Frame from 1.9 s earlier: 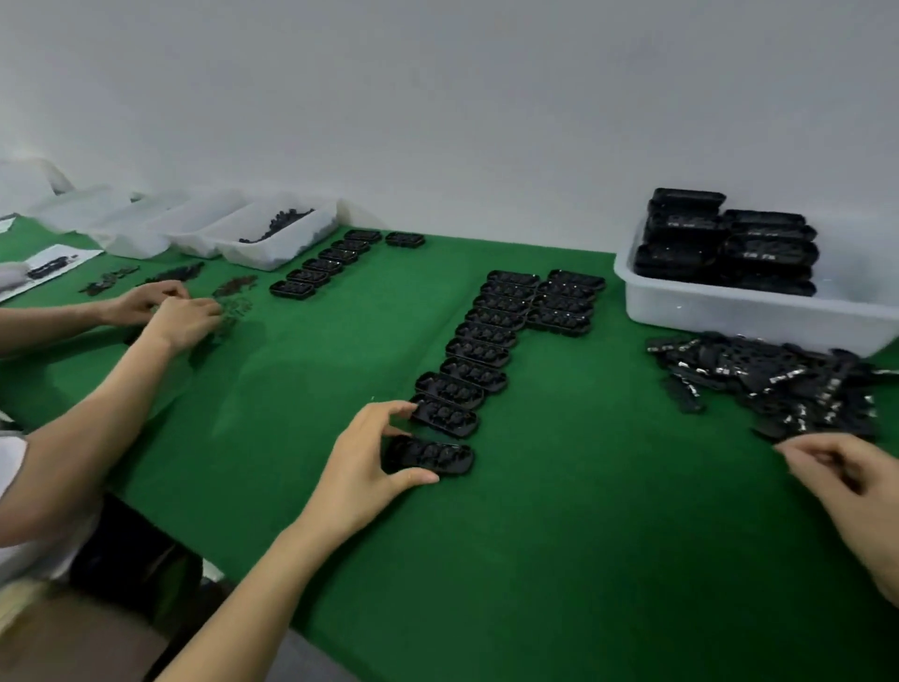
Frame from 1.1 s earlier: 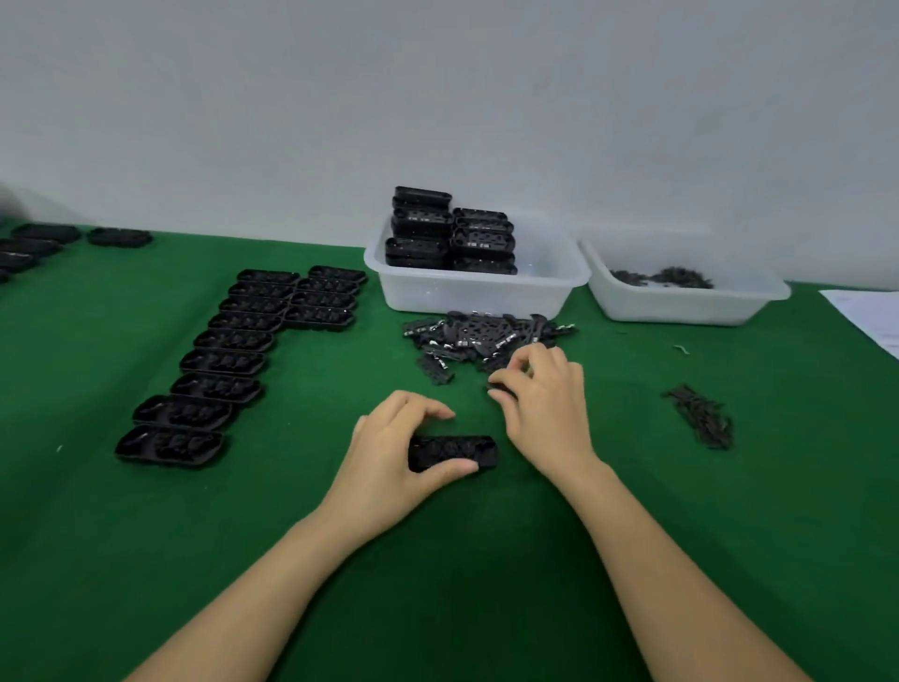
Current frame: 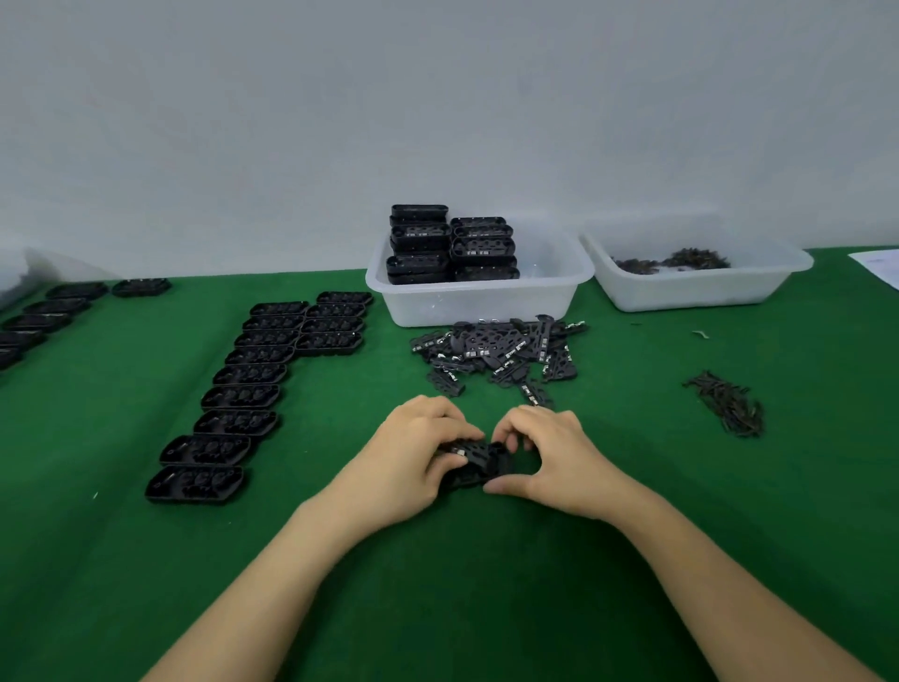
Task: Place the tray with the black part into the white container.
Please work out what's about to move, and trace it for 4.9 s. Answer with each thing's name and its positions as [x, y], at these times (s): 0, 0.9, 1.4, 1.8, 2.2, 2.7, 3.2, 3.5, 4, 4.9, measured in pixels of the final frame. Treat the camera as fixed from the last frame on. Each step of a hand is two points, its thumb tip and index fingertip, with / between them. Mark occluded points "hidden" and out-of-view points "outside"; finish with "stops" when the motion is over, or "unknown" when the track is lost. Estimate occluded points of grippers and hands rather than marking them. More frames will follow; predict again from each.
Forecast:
small dark pin: hidden hidden hidden hidden hidden hidden [664, 360] [481, 410] [458, 438] [452, 436]
left hand: [465, 449]/[486, 423] [481, 454]/[498, 429] [459, 478]/[453, 457] [448, 487]/[455, 463] [449, 479]/[464, 463] [452, 477]/[465, 460] [455, 481]/[467, 462] [471, 466]/[459, 426] [463, 454]/[459, 410] [450, 446]/[444, 429]
right hand: [476, 488]/[492, 447] [469, 486]/[496, 448] [470, 486]/[495, 452] [473, 484]/[491, 449] [589, 372]/[598, 375] [681, 374]/[679, 372] [663, 356]/[664, 360] [479, 419]/[482, 415] [450, 452]/[460, 456] [669, 381]/[687, 377]

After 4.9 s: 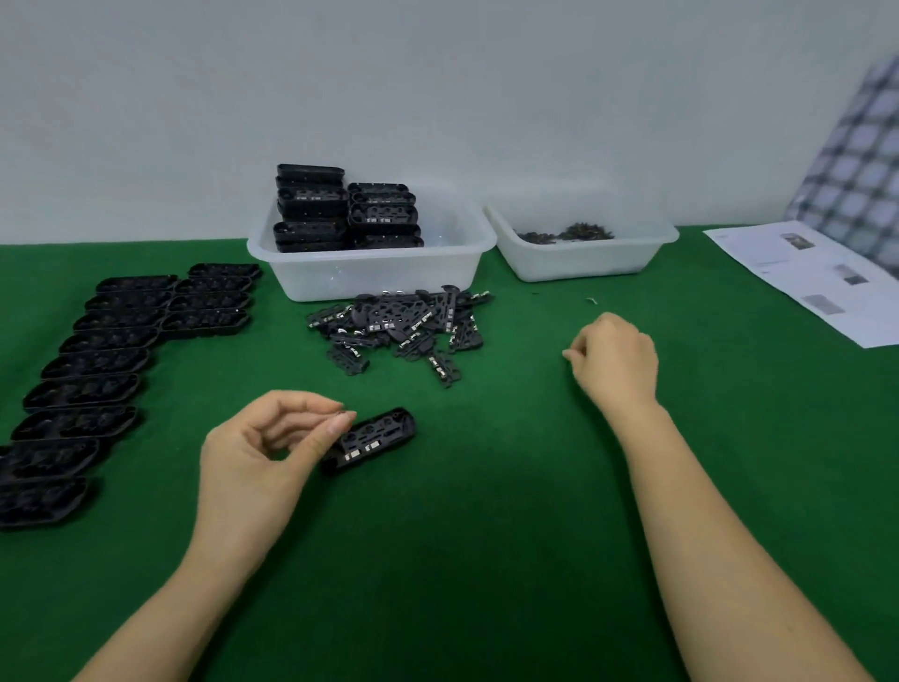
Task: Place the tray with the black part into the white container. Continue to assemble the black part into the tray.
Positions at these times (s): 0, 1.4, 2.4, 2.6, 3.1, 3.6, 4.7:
black oblong plastic tray: [367, 440] [368, 434] [350, 440] [350, 440] [349, 440] [347, 423] hidden
black perforated insert with metal contacts: [368, 439] [373, 431] [349, 439] [350, 439] [349, 439] [350, 422] hidden
left hand: [348, 424]/[341, 407] [372, 441]/[371, 438] [358, 461]/[351, 411] [358, 459]/[350, 412] [357, 457]/[352, 412] [365, 478]/[364, 424] unknown
right hand: [565, 345]/[581, 341] [372, 453]/[377, 416] [361, 441]/[378, 418] [368, 442]/[382, 419] [369, 437]/[383, 420] [406, 382]/[402, 400] unknown

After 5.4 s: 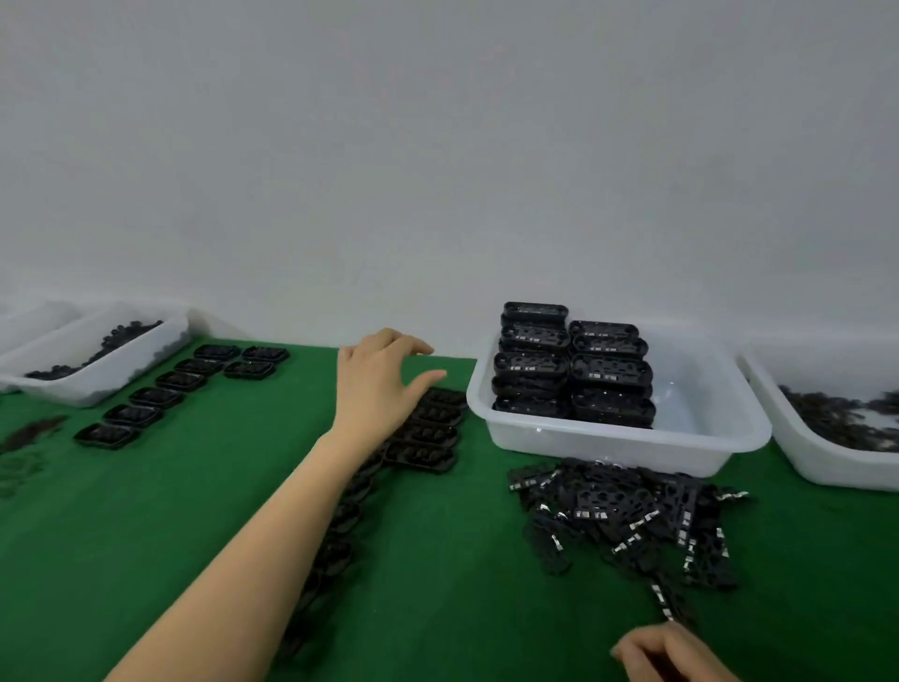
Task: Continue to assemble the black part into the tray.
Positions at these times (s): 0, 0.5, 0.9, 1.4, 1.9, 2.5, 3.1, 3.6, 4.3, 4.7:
black oblong plastic tray: [419, 457] [426, 464] [515, 679] outside outside outside outside outside stops
black perforated insert with metal contacts: [667, 600] [667, 600] [663, 598] [689, 600] [534, 615] outside outside outside outside outside

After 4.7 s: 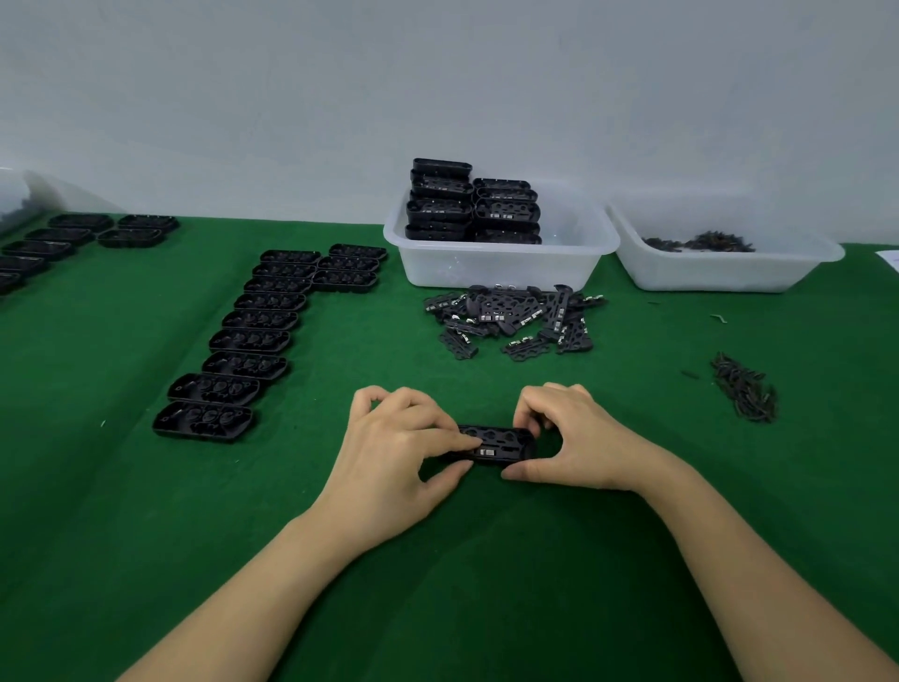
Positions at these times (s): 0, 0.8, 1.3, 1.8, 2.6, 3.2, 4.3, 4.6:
black oblong plastic tray: [486, 446] [478, 438] [480, 437] [479, 421] [480, 418] [474, 414] [473, 413] [473, 422]
black perforated insert with metal contacts: [490, 444] [472, 437] [478, 435] [480, 417] [483, 413] [477, 409] [477, 410] [475, 422]
small dark pin: hidden hidden [683, 375] [488, 418] hidden hidden hidden hidden
left hand: [472, 465]/[479, 445] [484, 455]/[478, 448] [475, 453]/[477, 446] [460, 449]/[469, 432] stops
right hand: [497, 477]/[522, 440] [703, 349]/[703, 346] [687, 364]/[685, 366] [482, 417]/[488, 416] [492, 424]/[518, 412] [500, 425]/[521, 408] [509, 413]/[527, 399] [548, 371]/[563, 378]

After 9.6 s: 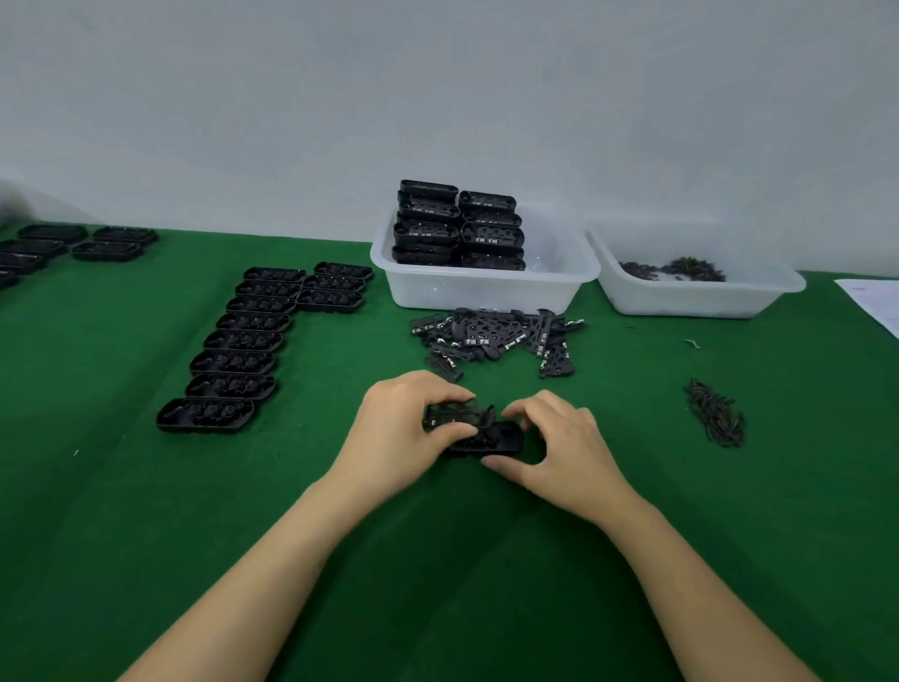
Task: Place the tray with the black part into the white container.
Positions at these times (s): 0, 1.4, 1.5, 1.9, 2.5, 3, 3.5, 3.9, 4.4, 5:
black perforated insert with metal contacts: [461, 418] [487, 434] [486, 436] [477, 438] stops
left hand: [474, 427]/[473, 395] [497, 451]/[504, 412] [501, 453]/[503, 417] [459, 460]/[459, 439] [455, 466]/[467, 442] [466, 458]/[471, 448] [453, 473]/[471, 451] [450, 471]/[471, 450] stops
right hand: [478, 457]/[498, 414] [480, 452]/[495, 418] [481, 453]/[494, 420] [481, 454]/[493, 421] [511, 427]/[519, 414] [698, 396]/[694, 386] [703, 391]/[698, 390] [725, 389]/[716, 383] [692, 386]/[696, 392] [620, 366]/[622, 361]

